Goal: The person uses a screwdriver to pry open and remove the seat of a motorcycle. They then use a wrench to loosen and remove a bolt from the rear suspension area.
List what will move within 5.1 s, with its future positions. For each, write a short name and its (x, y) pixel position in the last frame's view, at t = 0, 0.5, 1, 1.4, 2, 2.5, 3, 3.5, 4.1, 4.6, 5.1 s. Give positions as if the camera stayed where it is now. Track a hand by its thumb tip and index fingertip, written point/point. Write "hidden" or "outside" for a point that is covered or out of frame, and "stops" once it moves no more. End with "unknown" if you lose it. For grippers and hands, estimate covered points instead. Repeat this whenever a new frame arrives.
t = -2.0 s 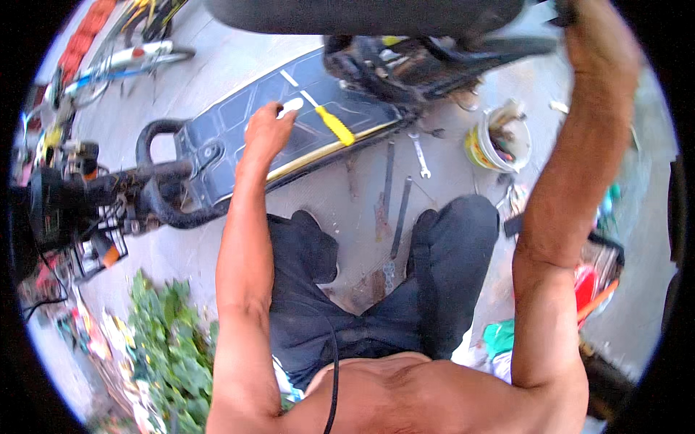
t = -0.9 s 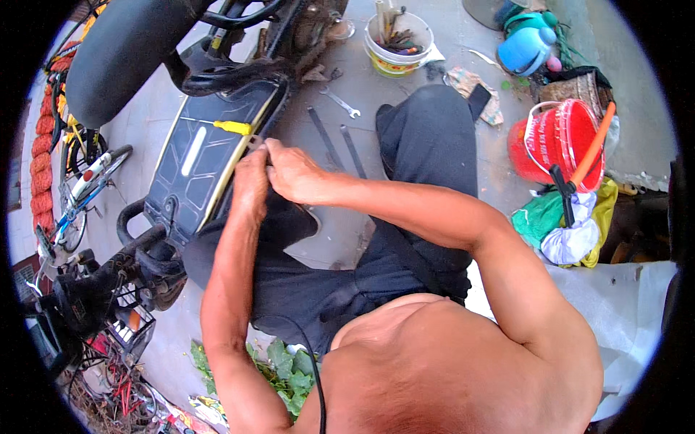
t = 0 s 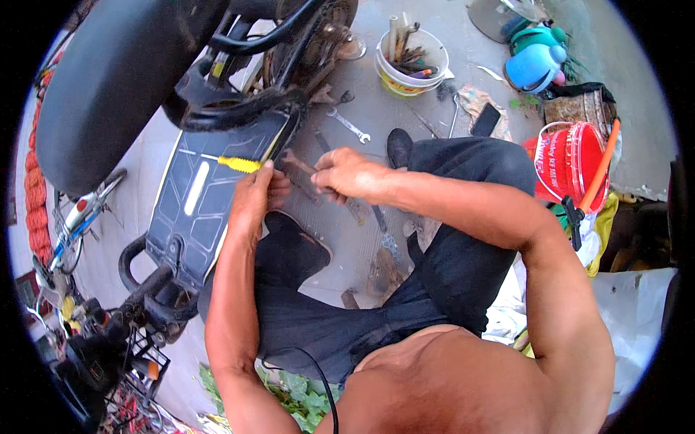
small rusty open-end wrench: (303, 166) (283, 171) (216, 182) (217, 191) (214, 189) (221, 184) (227, 183) stops
left hand: (269, 163)/(281, 176) (260, 146)/(271, 150) (207, 176)/(216, 176) (215, 183)/(217, 189) (210, 182)/(211, 183) (216, 178)/(211, 178) (203, 159)/(201, 159) (291, 84)/(277, 65) (296, 58)/(285, 65) (298, 60)/(288, 65) (278, 62)/(268, 71)
right hand: (312, 178)/(315, 180) (294, 183)/(299, 176) (312, 210)/(314, 205) (309, 208)/(317, 200) (323, 214)/(328, 207) (327, 213)/(326, 209) (490, 89)/(488, 103) (453, 157)/(452, 163) (432, 146)/(432, 153) (439, 123)/(441, 123) (482, 125)/(497, 133)

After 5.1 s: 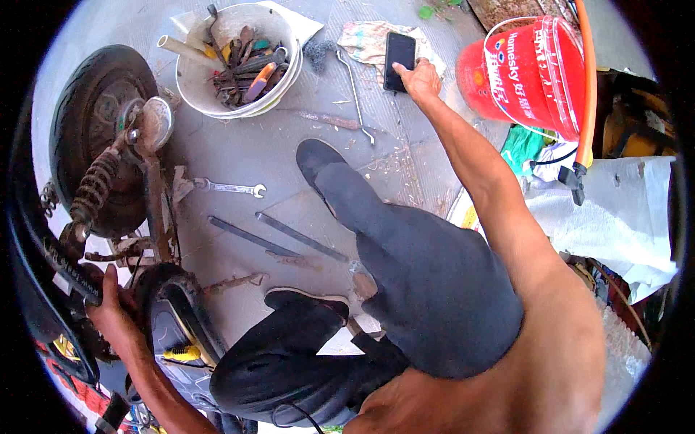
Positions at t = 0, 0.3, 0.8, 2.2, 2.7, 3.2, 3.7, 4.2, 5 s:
left hand: (106, 269)/(111, 291) (105, 272)/(104, 275) (104, 273)/(111, 280) (101, 273)/(105, 280) (109, 279)/(109, 285) (113, 265)/(118, 280) (111, 261)/(121, 279) (112, 264)/(122, 281) (110, 265)/(110, 273)
right hand: (394, 67)/(419, 65) (383, 65)/(416, 57) (384, 67)/(418, 57) (385, 69)/(419, 56) (393, 69)/(422, 54) (303, 146)/(303, 142) (276, 211)/(279, 201) (279, 225)/(282, 218) (335, 119)/(345, 110)

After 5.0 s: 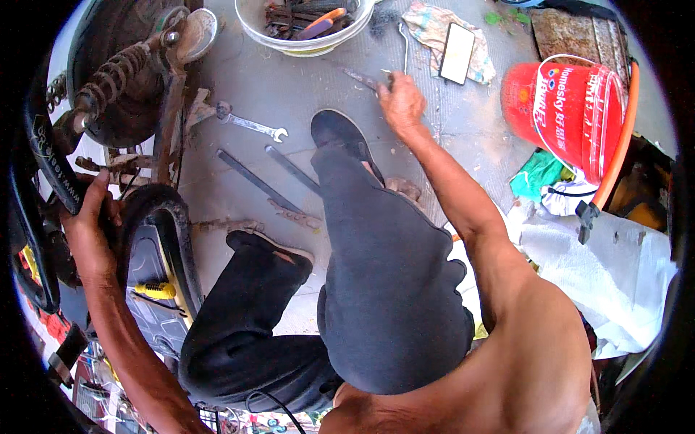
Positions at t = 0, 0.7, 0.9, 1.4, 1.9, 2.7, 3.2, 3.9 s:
long silver offset ring wrench: (405, 65) (411, 87) (420, 99) (433, 118) (400, 96) (156, 403) (138, 328) (191, 376)
left hand: (102, 175)/(99, 185) (108, 168)/(111, 182) (108, 168)/(112, 188) (111, 162)/(114, 185) (113, 148)/(104, 160) (121, 408)/(110, 384) (110, 348)/(106, 331) (221, 397)/(246, 379)
right hand: (379, 87)/(390, 82) (401, 94)/(411, 96) (410, 106)/(418, 110) (425, 122)/(429, 134) (416, 110)/(391, 119) (198, 432)/(208, 392) (211, 319)/(198, 256) (136, 361)/(110, 295)

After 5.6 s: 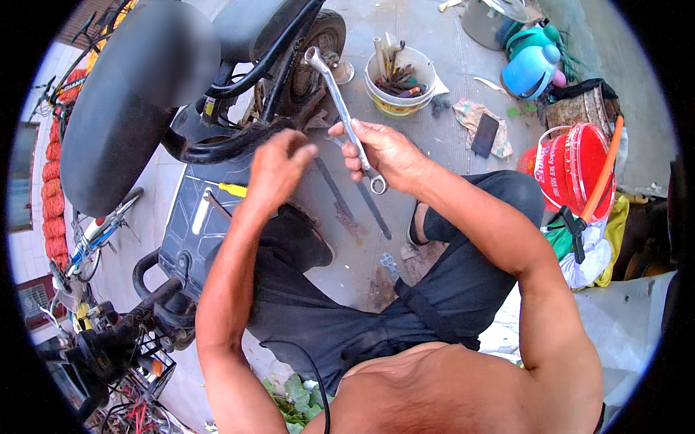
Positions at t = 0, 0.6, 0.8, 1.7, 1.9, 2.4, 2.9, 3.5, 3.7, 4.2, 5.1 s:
long silver offset ring wrench: (344, 117) (364, 113) (367, 118) (342, 106) (337, 105) (332, 106) (324, 106) (319, 100) (319, 98) (328, 103) (342, 107)
left hand: (311, 150)/(302, 143) (289, 101)/(271, 94) (295, 93)/(285, 101) stops
right hand: (353, 123)/(334, 134) (362, 123)/(356, 131) (365, 125)/(362, 131) (342, 117)/(339, 118) (335, 115)/(330, 117) (328, 115)/(324, 117) (317, 113)/(311, 118) (313, 104)/(305, 111) (313, 100)/(304, 108) (320, 108)/(315, 116) (342, 116)/(339, 117)

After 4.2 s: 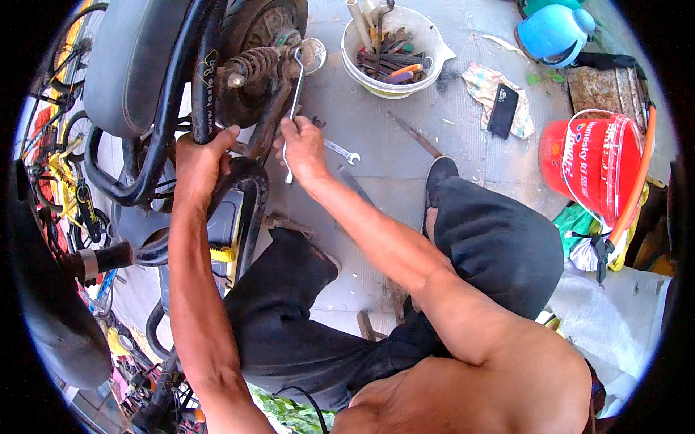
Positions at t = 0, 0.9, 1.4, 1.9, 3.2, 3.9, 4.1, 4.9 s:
long silver offset ring wrench: (294, 111) (316, 103) (327, 92) (321, 99) (277, 77) (309, 108) (304, 110) (274, 110)
right hand: (284, 121)/(281, 132) (318, 118)/(315, 116) (330, 106)/(333, 99) (321, 114)/(325, 105) (274, 68)/(254, 90) (307, 121)/(296, 135) (303, 122)/(298, 134) (265, 114)/(252, 142)

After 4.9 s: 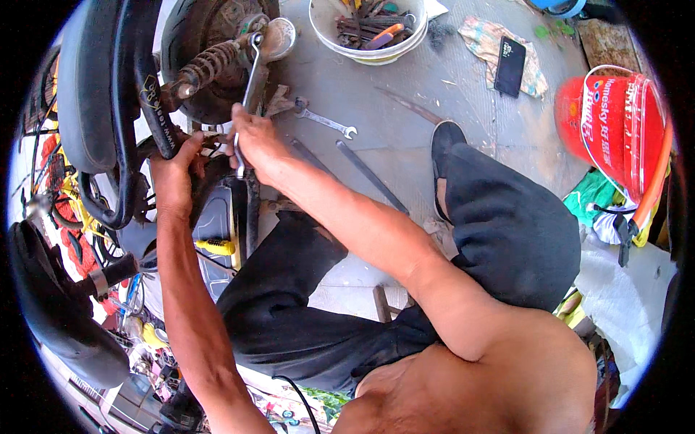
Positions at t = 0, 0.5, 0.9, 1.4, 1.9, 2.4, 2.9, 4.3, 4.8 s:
long silver offset ring wrench: (248, 100) (262, 96) (283, 88) (257, 99) (287, 91) (298, 79) (294, 83) (249, 77) (286, 93)
right hand: (239, 105)/(231, 136) (255, 108)/(252, 133) (280, 104)/(282, 115) (252, 111)/(246, 141) (288, 101)/(294, 111) (301, 85)/(303, 92) (295, 88)/(293, 93) (243, 69)/(235, 93) (286, 90)/(287, 105)

